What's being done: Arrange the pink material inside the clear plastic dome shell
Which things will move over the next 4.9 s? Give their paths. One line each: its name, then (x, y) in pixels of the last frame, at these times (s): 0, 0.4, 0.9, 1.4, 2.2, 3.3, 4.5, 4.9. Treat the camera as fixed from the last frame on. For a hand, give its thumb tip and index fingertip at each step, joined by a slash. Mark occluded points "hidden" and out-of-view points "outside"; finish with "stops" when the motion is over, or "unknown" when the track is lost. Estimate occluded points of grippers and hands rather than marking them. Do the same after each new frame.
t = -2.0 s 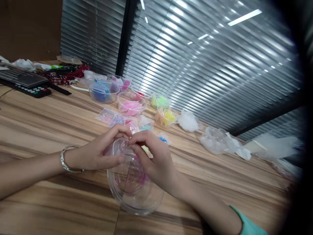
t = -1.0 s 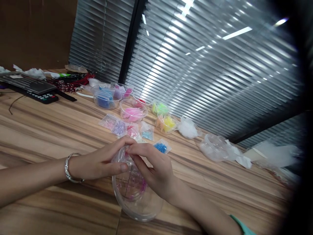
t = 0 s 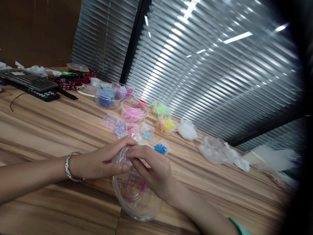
clear plastic dome shell: (137, 184) (137, 184) (137, 183) (136, 183) (136, 183) (135, 184) (142, 194) (143, 196)
small clear bag of pink material: (135, 181) (135, 181) (135, 181) (135, 182) (134, 183) (131, 183) (136, 194) (137, 197)
left hand: (129, 169)/(141, 149) (129, 169)/(140, 150) (129, 169)/(140, 150) (129, 168)/(141, 147) (129, 168)/(139, 151) (127, 169)/(137, 152) (125, 190)/(143, 158) (123, 193)/(141, 156)
right hand: (135, 160)/(127, 158) (134, 161)/(127, 160) (134, 161)/(126, 160) (134, 159)/(125, 161) (132, 161)/(125, 161) (136, 164)/(122, 161) (132, 172)/(127, 170) (128, 182)/(121, 171)

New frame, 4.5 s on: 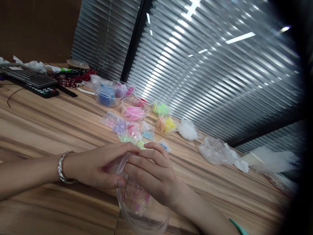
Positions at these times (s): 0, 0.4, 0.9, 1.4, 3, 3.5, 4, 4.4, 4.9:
clear plastic dome shell: (142, 195) (143, 197) (141, 198) (134, 184) (137, 196) (131, 193) (130, 186) stops
small clear bag of pink material: (136, 194) (137, 197) (133, 200) (132, 178) (130, 194) (123, 187) (121, 185) stops
left hand: (125, 190)/(143, 157) (123, 193)/(141, 155) (119, 193)/(136, 158) (123, 167)/(132, 152) (124, 184)/(129, 165) (124, 174)/(132, 157) (125, 164)/(129, 151) stops
right hand: (132, 172)/(127, 170) (128, 182)/(121, 170) (127, 189)/(116, 172) (139, 181)/(146, 195) (127, 185)/(115, 173) (133, 171)/(128, 178) (119, 200)/(109, 180) (117, 194)/(112, 194) (119, 191)/(116, 197)

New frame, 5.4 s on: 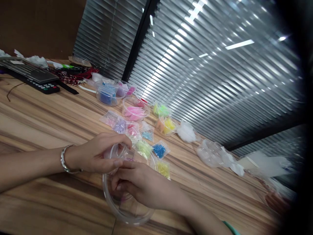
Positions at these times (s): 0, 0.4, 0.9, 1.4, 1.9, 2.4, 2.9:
right hand: (121, 187)/(116, 194) (123, 180)/(115, 184) (117, 176)/(116, 174) (117, 173)/(117, 169) (118, 171)/(118, 166) (117, 173)/(116, 170) (115, 176)/(115, 173)

